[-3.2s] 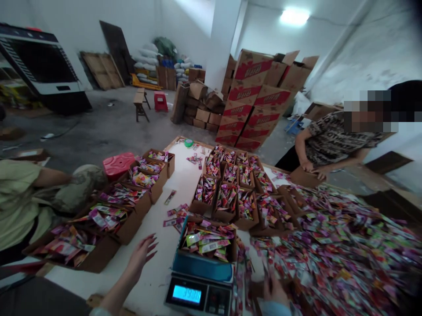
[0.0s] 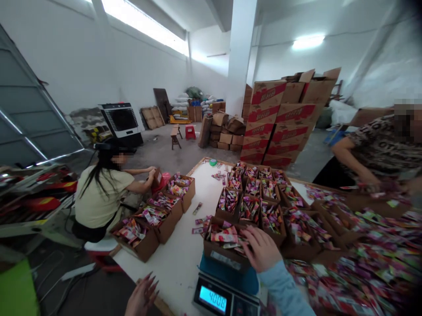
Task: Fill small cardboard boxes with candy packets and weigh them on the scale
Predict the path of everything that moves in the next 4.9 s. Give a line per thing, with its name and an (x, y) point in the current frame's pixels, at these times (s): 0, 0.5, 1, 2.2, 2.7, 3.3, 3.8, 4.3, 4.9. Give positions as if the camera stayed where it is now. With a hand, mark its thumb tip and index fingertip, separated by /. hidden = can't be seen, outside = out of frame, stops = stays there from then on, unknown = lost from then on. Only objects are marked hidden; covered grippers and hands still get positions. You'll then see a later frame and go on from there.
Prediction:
left hand: (149, 278)/(149, 272) (146, 294)/(148, 286) (145, 297)/(148, 290) (145, 306)/(147, 300) (151, 295)/(152, 292) (158, 270)/(161, 264) (176, 250)/(179, 248) (185, 243)/(188, 242) (179, 251)/(182, 249)

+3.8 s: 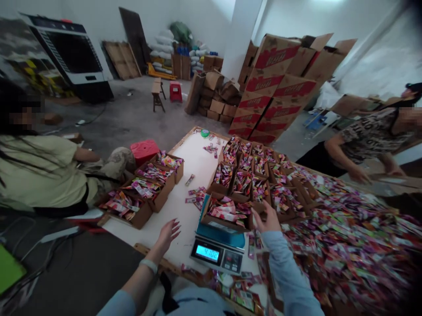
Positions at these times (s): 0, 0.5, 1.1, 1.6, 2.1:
left hand: (174, 221)/(177, 219) (183, 214)/(185, 213) (177, 221)/(179, 220) (163, 234)/(165, 232) (160, 238)/(162, 236)
right hand: (254, 212)/(262, 201) (264, 219)/(271, 215) (260, 218)/(265, 212) (236, 209)/(234, 202) (234, 213)/(231, 211)

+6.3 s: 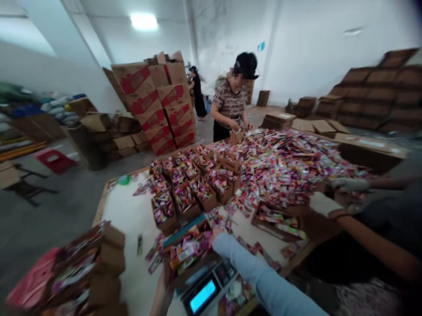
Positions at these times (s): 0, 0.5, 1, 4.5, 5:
small cardboard box of candy packets: (190, 252) (188, 260) (188, 260) hidden hidden
small cardboard box of candy packets: (278, 222) (278, 222) (278, 222) (272, 253) (264, 256)
right hand: (212, 237)/(210, 235) (227, 240)/(224, 237) unknown

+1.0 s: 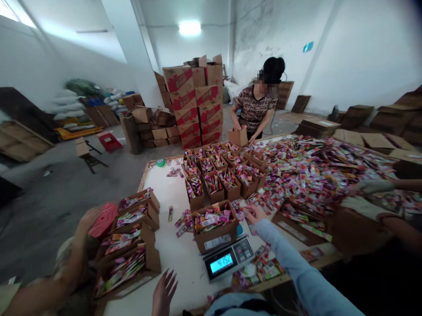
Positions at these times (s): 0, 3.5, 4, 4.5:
small cardboard box of candy packets: (301, 224) (291, 248) (284, 245) (217, 227)

